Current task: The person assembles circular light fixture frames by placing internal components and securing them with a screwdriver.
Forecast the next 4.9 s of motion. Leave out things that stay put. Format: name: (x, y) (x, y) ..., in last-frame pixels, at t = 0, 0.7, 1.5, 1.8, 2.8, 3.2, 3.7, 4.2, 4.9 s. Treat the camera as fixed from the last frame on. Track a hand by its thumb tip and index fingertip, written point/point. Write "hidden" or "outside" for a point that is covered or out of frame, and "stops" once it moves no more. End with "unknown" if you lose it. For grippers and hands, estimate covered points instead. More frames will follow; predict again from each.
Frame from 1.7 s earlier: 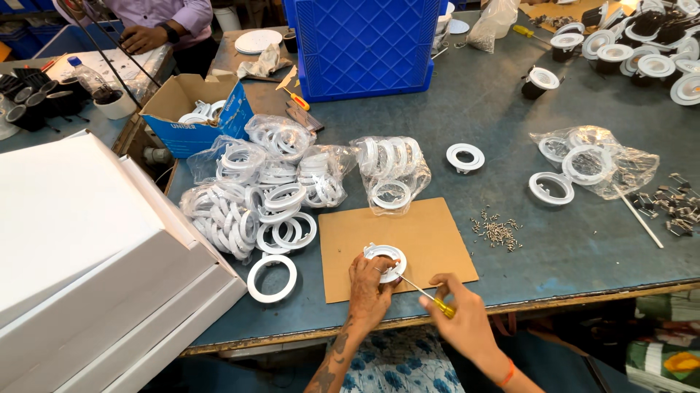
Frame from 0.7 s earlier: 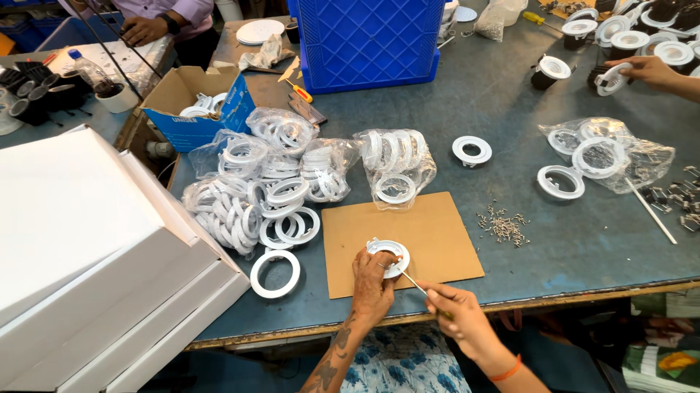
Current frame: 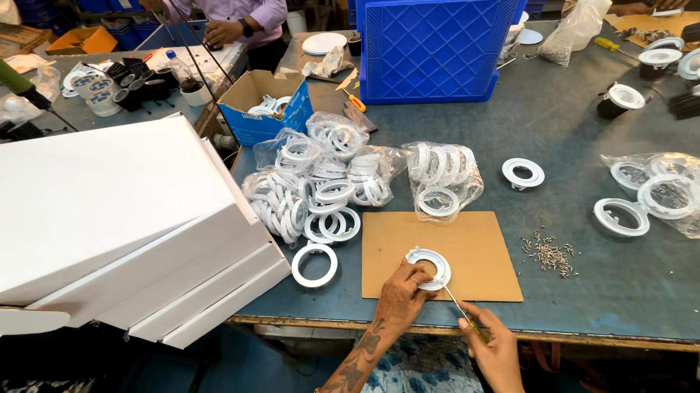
yellow-handled screwdriver: (467, 317) (463, 324) (460, 323) (467, 329) (463, 332) (463, 331) (462, 328) (459, 317) (454, 318)
left hand: (432, 293)/(430, 280) (432, 298)/(422, 266) (433, 296)/(425, 242) (440, 304)/(426, 248) (427, 278)/(431, 249) (425, 290)/(428, 271) (430, 290)/(435, 280) stops
right hand: (460, 323)/(458, 305) (458, 327)/(456, 305) (463, 338)/(459, 314) (465, 341)/(465, 318) (465, 345)/(462, 323) (461, 343)/(459, 320) (460, 340)/(459, 317) (458, 328)/(456, 310) (459, 337)/(452, 308)

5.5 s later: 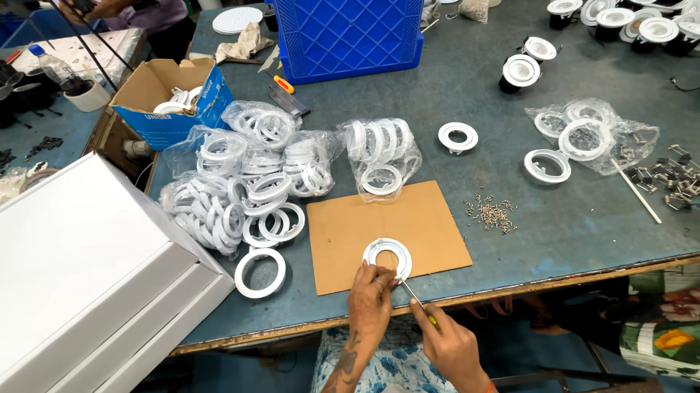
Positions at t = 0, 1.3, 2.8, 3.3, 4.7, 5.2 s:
right hand: (430, 323)/(416, 296) (427, 316)/(425, 296) (430, 320)/(422, 296) (423, 312)/(421, 296) (431, 304)/(417, 300) (433, 317)/(425, 292)

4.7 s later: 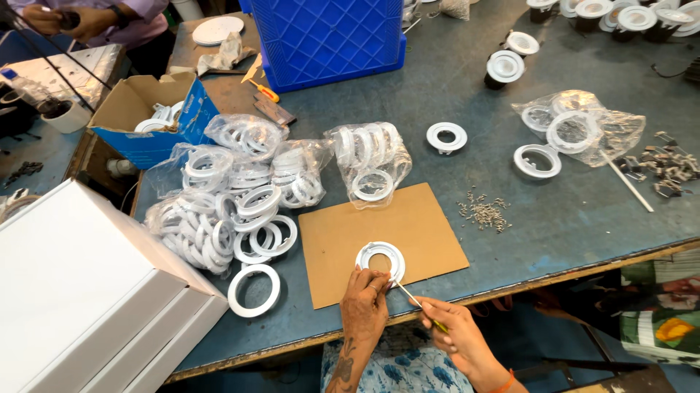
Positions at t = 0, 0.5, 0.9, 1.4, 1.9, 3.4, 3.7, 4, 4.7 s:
yellow-handled screwdriver: (427, 312) (422, 303) (422, 308) (425, 314) (422, 318) (424, 334) (430, 333) (452, 334) (449, 324)
left hand: (384, 286)/(387, 278) (381, 285)/(382, 276) (384, 286)/(385, 277) (386, 293)/(391, 282) (389, 293)/(393, 284) (387, 295)/(392, 286) (385, 295)/(390, 284) (367, 273)/(350, 243) (385, 277)/(388, 261)
right hand: (426, 306)/(412, 302) (429, 318)/(419, 294) (422, 311)/(417, 295) (425, 326)/(419, 303) (424, 326)/(422, 305) (429, 328)/(414, 316) (423, 329)/(422, 311) (447, 336)/(445, 316) (444, 326)/(444, 307)

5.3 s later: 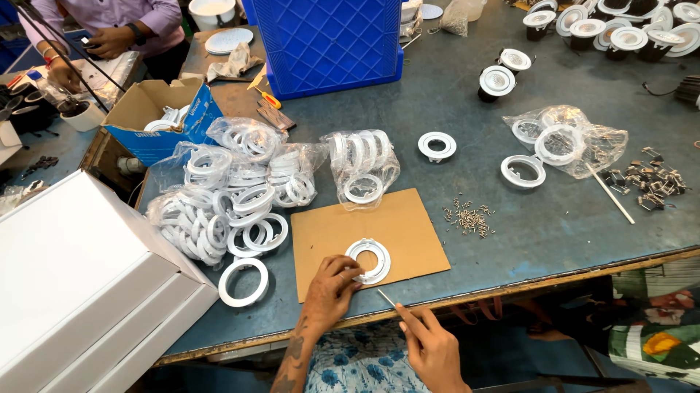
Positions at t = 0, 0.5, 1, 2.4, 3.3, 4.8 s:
right hand: (403, 326)/(398, 303) (405, 321)/(400, 300) (406, 318)/(400, 299) (410, 319)/(398, 305) (406, 308)/(396, 300) (398, 314)/(398, 288)

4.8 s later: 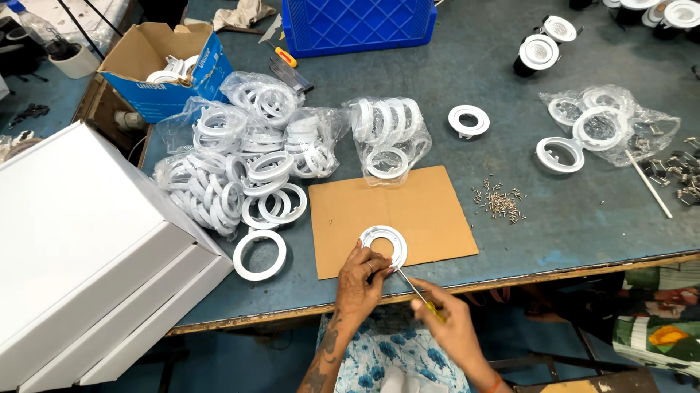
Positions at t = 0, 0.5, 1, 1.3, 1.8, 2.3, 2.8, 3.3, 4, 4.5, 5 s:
white circular light fixture frame: (383, 248) (384, 248) (383, 247) (382, 246) (383, 247) (381, 247) (381, 249) (381, 248) (380, 247) (379, 251) (369, 239)
yellow-handled screwdriver: (425, 301) (430, 302) (423, 291) (427, 297) (422, 289) (422, 289) (426, 297) (420, 291) (419, 288) (420, 293) (451, 301)
left hand: (389, 269)/(391, 261) (389, 268)/(392, 261) (387, 269)/(391, 261) (387, 267)/(391, 260) (387, 268)/(393, 258) (385, 267)/(391, 260) (385, 269)/(390, 262) (385, 270)/(390, 262) (385, 268)/(389, 261) (386, 271)/(389, 263) (345, 238)/(355, 237)
right hand: (421, 300)/(423, 273) (426, 301)/(420, 277) (424, 305)/(416, 275) (423, 298)/(416, 279) (425, 308)/(416, 276) (411, 299)/(410, 268) (422, 298)/(416, 276) (418, 299)/(410, 273) (422, 306)/(410, 271) (415, 295)/(408, 275) (447, 309)/(443, 283)

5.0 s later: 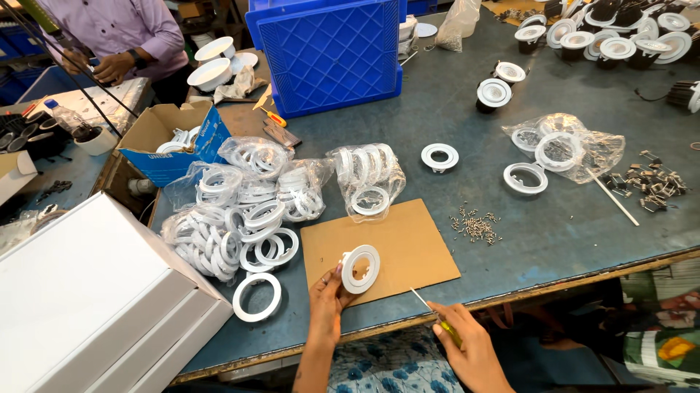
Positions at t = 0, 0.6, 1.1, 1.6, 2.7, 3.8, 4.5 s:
yellow-handled screwdriver: (440, 319) (441, 325) (446, 328) (454, 331) (446, 333) (443, 323) (442, 328)
left hand: (339, 270)/(349, 269) (326, 265)/(309, 247) (368, 274)/(331, 247) (349, 256)/(345, 256) (339, 257)/(343, 247) (350, 255)/(357, 260) (346, 258)/(356, 262)
right hand: (437, 326)/(431, 303) (438, 329)/(432, 309) (443, 334)/(438, 313) (450, 336)/(445, 317) (442, 337)/(438, 321) (439, 326)/(436, 306) (439, 332)/(436, 314)

